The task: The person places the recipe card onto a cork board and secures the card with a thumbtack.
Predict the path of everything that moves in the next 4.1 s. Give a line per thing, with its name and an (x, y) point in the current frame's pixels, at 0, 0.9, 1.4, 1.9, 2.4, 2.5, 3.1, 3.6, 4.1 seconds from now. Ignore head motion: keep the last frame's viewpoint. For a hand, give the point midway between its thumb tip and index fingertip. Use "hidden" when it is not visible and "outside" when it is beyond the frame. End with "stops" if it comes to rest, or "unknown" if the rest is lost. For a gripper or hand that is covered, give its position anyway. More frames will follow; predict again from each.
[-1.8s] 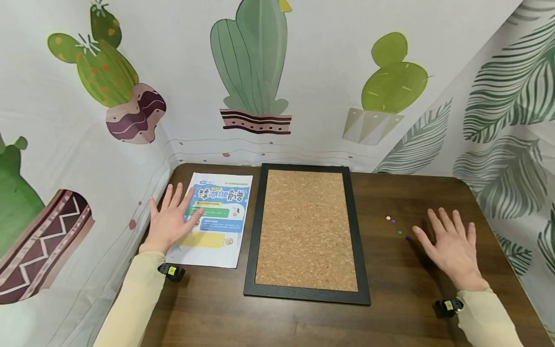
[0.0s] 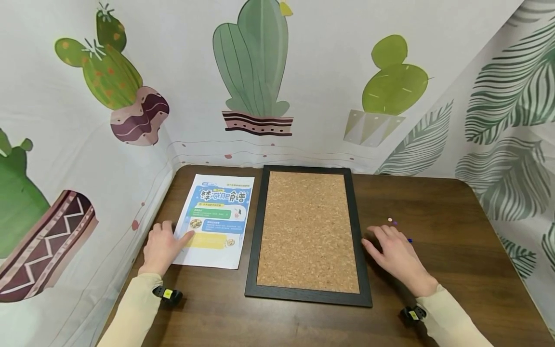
printed recipe card: (214, 221) (214, 221) (216, 222) (214, 220) (211, 214) (212, 213) (223, 213) (235, 212) (254, 212)
left hand: (181, 230) (184, 237) (178, 232) (177, 235) (175, 233) (175, 232) (186, 232) (199, 232) (219, 233)
right hand: (368, 238) (380, 240) (411, 239) (417, 242) (416, 242) (416, 242) (413, 241) (415, 244) (417, 244)

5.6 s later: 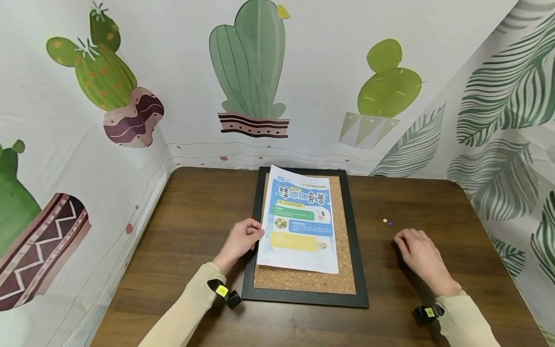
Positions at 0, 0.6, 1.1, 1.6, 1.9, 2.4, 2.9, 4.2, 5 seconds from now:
dark blue thumbtack: hidden hidden hidden hidden hidden hidden hidden (331, 191) (306, 183)
left hand: (263, 233) (267, 234) (267, 234) (267, 234) (268, 235) (267, 235) (270, 235) stops
right hand: (399, 242) (397, 243) (397, 243) (396, 243) (394, 241) (391, 236) (384, 225) (333, 190) (307, 181)

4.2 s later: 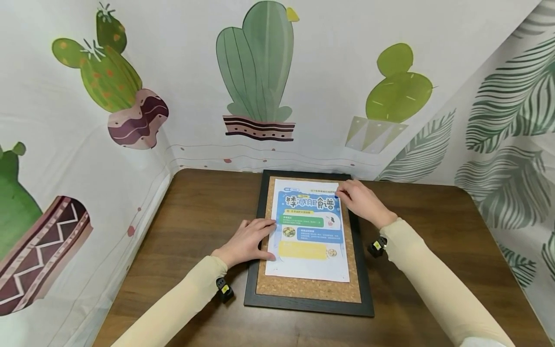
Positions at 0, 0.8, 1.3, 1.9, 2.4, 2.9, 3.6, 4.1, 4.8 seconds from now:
dark blue thumbtack: (336, 196) (310, 187) (298, 184) (284, 185) stops
right hand: (339, 195) (311, 185) (300, 184) (286, 183) stops

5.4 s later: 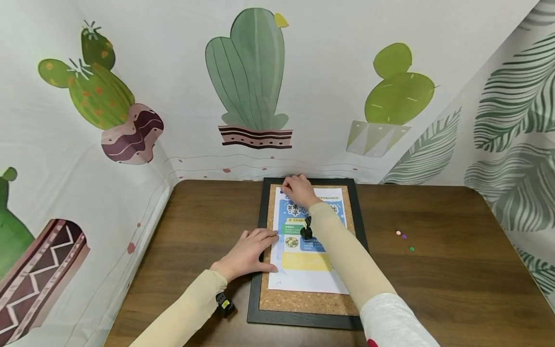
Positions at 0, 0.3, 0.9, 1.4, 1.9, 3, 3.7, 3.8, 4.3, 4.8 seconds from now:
right hand: (284, 189) (285, 189) (284, 188) (284, 189) (284, 190) (286, 189) (289, 193) (288, 194) (301, 196) (323, 207)

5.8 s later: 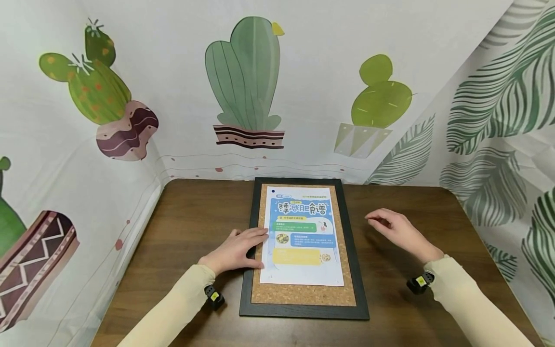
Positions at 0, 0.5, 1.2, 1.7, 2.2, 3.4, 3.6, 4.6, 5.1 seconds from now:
green thumbtack: (393, 243) (393, 243) (394, 244) (394, 244) (391, 246) (354, 246) (346, 246) (312, 255) (295, 264)
right hand: (370, 222) (389, 233) (397, 244) (397, 245) (395, 245) (358, 246) (347, 246) (312, 254) (295, 263)

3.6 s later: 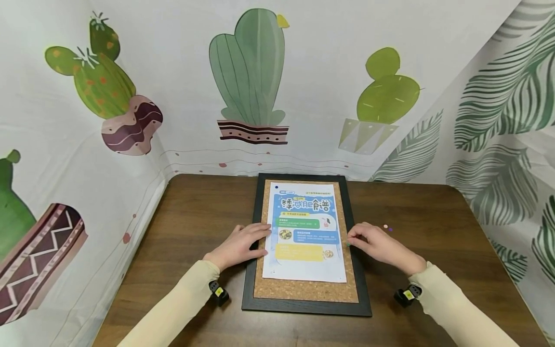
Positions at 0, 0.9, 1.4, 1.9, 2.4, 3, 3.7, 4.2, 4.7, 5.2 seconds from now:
green thumbtack: (349, 243) (314, 252) (298, 260) (283, 266) (276, 272) stops
right hand: (351, 243) (315, 251) (297, 260) (283, 265) (275, 271) stops

